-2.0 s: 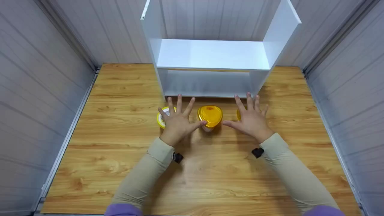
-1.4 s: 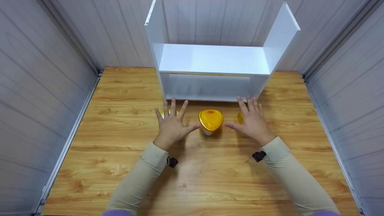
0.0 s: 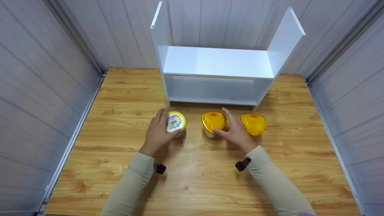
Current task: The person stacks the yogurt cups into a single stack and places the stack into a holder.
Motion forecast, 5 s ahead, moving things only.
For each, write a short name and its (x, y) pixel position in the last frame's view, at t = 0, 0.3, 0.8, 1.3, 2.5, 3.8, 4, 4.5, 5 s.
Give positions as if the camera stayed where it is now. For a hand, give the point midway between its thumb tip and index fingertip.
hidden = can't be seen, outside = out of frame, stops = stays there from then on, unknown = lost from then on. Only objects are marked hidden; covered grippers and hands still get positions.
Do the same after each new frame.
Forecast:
white yogurt cup with orange triangular lid: (213, 124) (213, 124) (213, 124) (213, 124) (213, 124) (212, 122) (209, 121) (205, 117) (203, 112)
left hand: (173, 118) (173, 119) (172, 121) (172, 121) (163, 117) stops
right hand: (215, 117) (215, 119) (214, 120) (215, 120) (215, 121) (213, 118) (211, 116) (207, 112) (205, 108)

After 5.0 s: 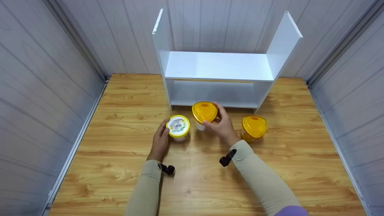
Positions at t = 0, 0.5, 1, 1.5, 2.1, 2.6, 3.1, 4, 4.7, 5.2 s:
white yogurt cup with orange triangular lid: (204, 115) (200, 111) (196, 110) (193, 111) (188, 113) (185, 114) (181, 114) (177, 115) stops
right hand: (206, 111) (202, 106) (197, 105) (194, 106) (189, 108) (186, 108) (183, 109) (179, 110) stops

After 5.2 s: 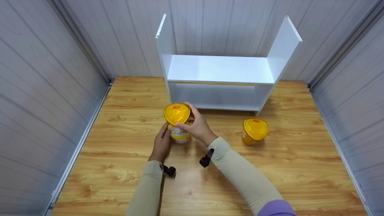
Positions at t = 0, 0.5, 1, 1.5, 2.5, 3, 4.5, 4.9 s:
right hand: (178, 112) (178, 112) (179, 111) (180, 111) (203, 111) (222, 113) (260, 120) (259, 124)

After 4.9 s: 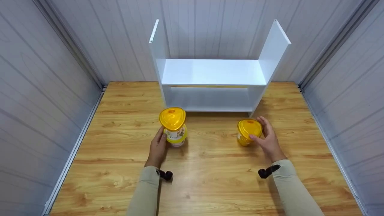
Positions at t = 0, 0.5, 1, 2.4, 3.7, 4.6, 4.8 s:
yellow yogurt cup with orange triangular lid: (248, 131) (249, 132) (249, 132) (249, 132) (240, 126) (236, 123) (235, 122)
right hand: (253, 124) (251, 126) (252, 127) (252, 127) (243, 120) (238, 118) (237, 117)

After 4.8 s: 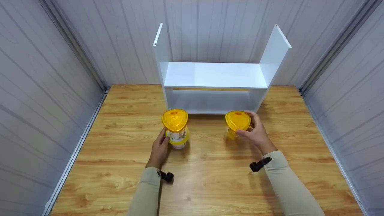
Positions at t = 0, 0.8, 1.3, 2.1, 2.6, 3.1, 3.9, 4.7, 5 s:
yellow yogurt cup with orange triangular lid: (237, 124) (230, 117) (227, 115) (221, 113) (217, 112) (213, 111) (208, 109) (201, 103) (198, 101)
right hand: (239, 120) (232, 113) (228, 111) (223, 109) (218, 107) (215, 106) (210, 103) (202, 97) (199, 95)

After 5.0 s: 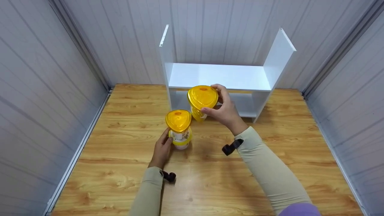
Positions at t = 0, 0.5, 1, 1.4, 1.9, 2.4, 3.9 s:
yellow yogurt cup with orange triangular lid: (202, 101) (197, 101) (191, 102) (185, 103) (181, 105) (179, 106) (178, 106)
right hand: (204, 96) (198, 95) (192, 95) (186, 96) (182, 98) (180, 99) (198, 92)

